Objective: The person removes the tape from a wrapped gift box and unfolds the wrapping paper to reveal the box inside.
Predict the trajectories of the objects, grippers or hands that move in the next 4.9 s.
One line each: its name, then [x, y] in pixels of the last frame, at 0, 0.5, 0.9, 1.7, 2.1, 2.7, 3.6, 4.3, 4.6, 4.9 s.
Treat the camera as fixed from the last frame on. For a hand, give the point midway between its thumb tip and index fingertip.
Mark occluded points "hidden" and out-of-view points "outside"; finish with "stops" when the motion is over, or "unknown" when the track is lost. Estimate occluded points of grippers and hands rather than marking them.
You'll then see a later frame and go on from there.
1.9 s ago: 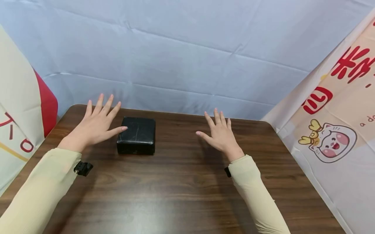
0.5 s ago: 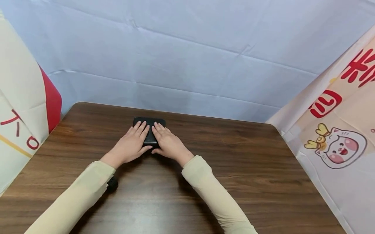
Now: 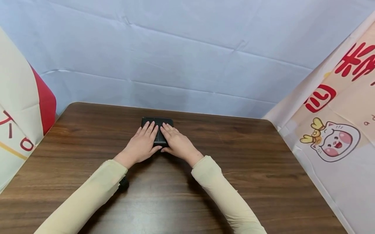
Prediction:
gift box: [157, 133] [169, 134] [172, 134] [172, 137] [174, 141] [171, 140] [169, 142] [167, 157] [166, 154] [166, 150]
black wrapping paper: [157, 133] [169, 134] [172, 134] [172, 137] [174, 141] [171, 140] [169, 142] [167, 157] [166, 154] [166, 150]

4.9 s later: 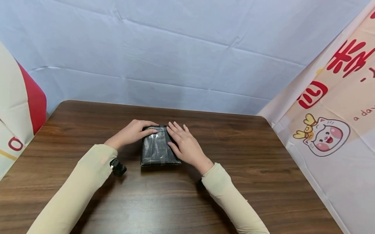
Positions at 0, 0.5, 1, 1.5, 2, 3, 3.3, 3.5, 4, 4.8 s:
left hand: [163, 128] [162, 130] [164, 143] unknown

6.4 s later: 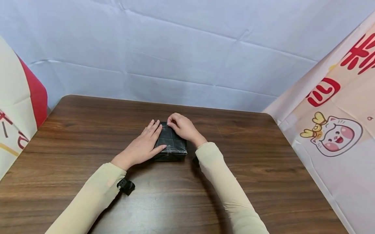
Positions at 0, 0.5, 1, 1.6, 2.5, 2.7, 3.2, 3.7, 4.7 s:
clear tape strip: [167, 124] [167, 125] [168, 123] [168, 119] [170, 116] [169, 115] [164, 116] stops
right hand: [172, 124] [172, 127] [172, 122] [171, 116] [174, 112] [174, 112] [175, 110] [176, 127] [174, 144]

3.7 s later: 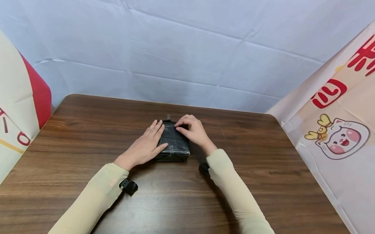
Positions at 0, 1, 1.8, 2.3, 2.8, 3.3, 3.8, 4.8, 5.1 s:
clear tape strip: [172, 151] [172, 150] [171, 149] [172, 149] [172, 149] [172, 149] [173, 152] [172, 173] [171, 178]
right hand: [180, 127] [177, 145] [178, 144] [176, 145] [176, 144] [177, 147] [178, 151] [177, 174] [176, 179]

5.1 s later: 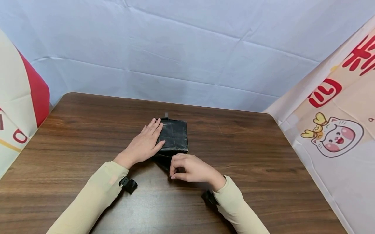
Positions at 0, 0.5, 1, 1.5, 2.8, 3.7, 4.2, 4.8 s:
clear tape strip: [170, 177] [170, 179] [128, 148] stops
right hand: [176, 177] [177, 180] [178, 149] [177, 142] [181, 145] [179, 135] stops

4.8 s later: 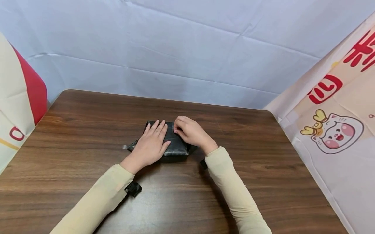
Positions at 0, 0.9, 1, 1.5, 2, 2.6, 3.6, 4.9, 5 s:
black wrapping paper: hidden hidden hidden [172, 138] [172, 137] [172, 136] [172, 136] [170, 157] [167, 161]
clear tape strip: [174, 129] [174, 129] [174, 128] [175, 124] [176, 122] stops
right hand: [179, 130] [178, 131] [179, 130] [181, 123] [181, 120] [180, 118] [185, 126] [189, 164] [190, 174]

